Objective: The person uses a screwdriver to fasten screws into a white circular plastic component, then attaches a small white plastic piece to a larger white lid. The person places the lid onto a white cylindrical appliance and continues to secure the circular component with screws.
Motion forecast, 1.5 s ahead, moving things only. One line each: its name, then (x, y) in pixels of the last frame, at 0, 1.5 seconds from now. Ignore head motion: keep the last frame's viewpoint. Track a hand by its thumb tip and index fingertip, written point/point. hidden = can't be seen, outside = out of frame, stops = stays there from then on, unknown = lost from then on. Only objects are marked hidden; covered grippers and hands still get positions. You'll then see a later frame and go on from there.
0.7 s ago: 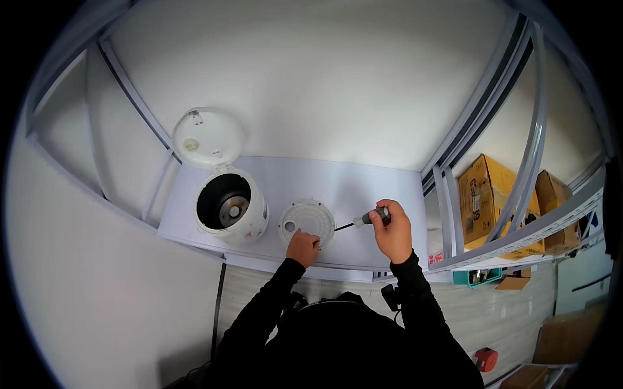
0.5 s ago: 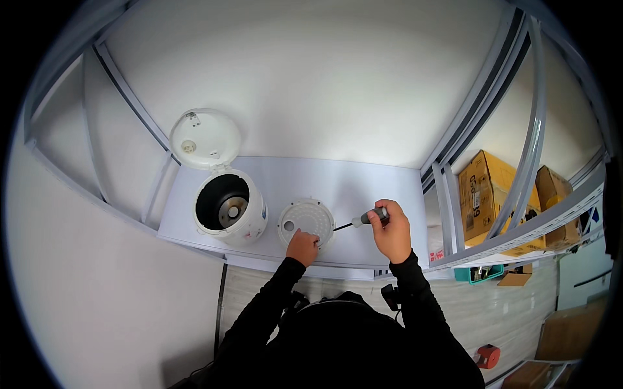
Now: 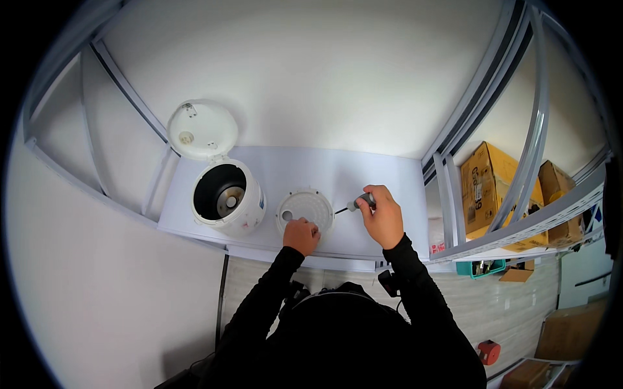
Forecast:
gray-handled screwdriver: (357, 204) (342, 204)
left hand: (317, 234)/(314, 232) (328, 227)/(329, 215)
right hand: (359, 201)/(366, 191) (340, 203)/(345, 193)

